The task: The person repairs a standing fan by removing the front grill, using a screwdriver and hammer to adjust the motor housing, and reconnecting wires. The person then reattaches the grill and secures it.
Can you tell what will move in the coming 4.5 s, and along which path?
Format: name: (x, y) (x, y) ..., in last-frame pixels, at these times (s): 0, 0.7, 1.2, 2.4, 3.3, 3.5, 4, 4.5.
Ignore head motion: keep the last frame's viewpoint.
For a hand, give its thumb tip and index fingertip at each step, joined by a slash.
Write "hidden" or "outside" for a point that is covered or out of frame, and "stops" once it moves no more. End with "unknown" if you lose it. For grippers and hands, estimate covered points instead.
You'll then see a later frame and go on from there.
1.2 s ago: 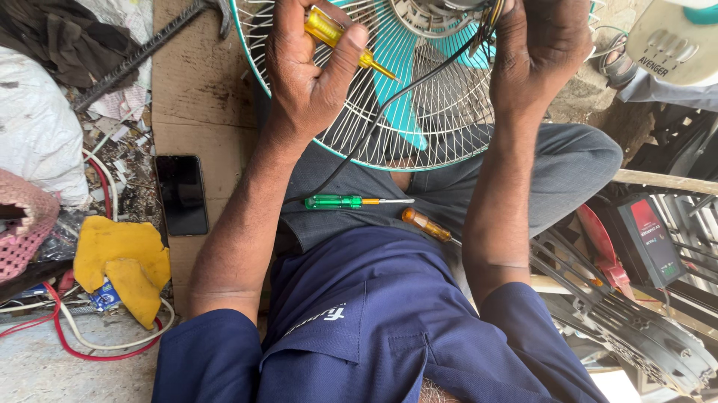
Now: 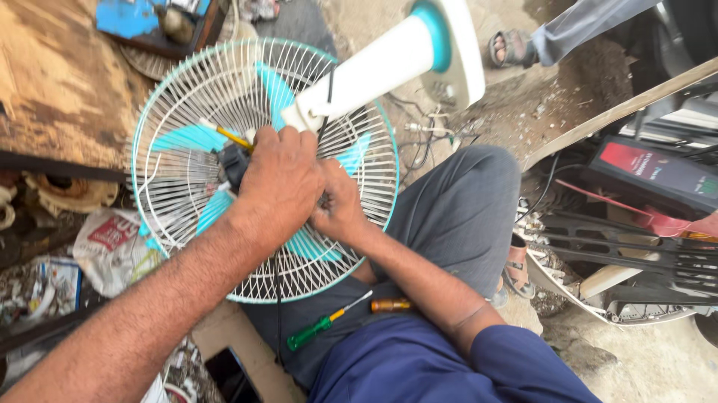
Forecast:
yellow-handled screwdriver: (238, 140) (232, 133) (234, 123) (247, 115) (227, 122) (220, 126) (220, 134) (218, 142)
black power cord: (277, 280) (277, 266) (279, 260) (273, 271) (278, 254) (276, 254) (278, 256) (278, 260)
left hand: (305, 182)/(298, 174) (296, 177)/(292, 164) (294, 181)/(291, 169) (299, 180)/(292, 163) (291, 168)/(283, 162) (292, 170)/(290, 165) (289, 174)/(293, 162) (291, 175)/(295, 162)
right hand: (303, 194)/(303, 176) (297, 194)/(299, 165) (300, 191)/(301, 168) (301, 189)/(301, 166) (273, 167)/(271, 146) (283, 167)/(283, 154) (286, 175)/(282, 161) (277, 174)/(281, 159)

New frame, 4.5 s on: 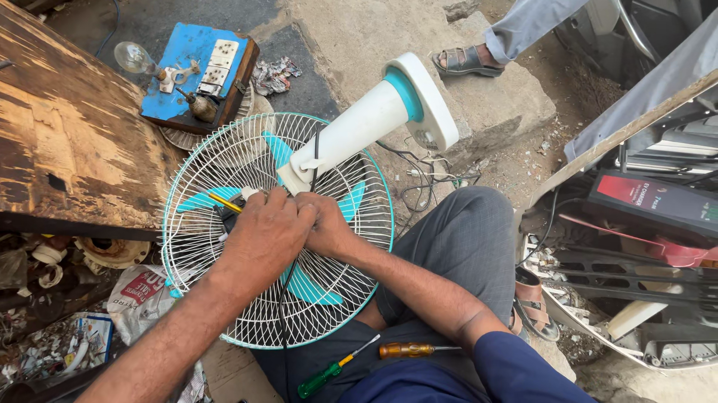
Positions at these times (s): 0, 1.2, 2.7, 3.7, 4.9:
yellow-handled screwdriver: (228, 204) (207, 219) (206, 220) (205, 220) hidden
black power cord: (282, 308) (289, 279) (289, 284) (288, 284) (280, 294)
left hand: (292, 228)/(295, 216) (278, 236)/(279, 218) (278, 241)/(290, 218) (274, 237)/(289, 211) (198, 231)/(189, 224)
right hand: (280, 227)/(283, 214) (279, 232)/(276, 217) (275, 233)/(275, 219) (277, 232)/(275, 218) (290, 209)/(294, 210)

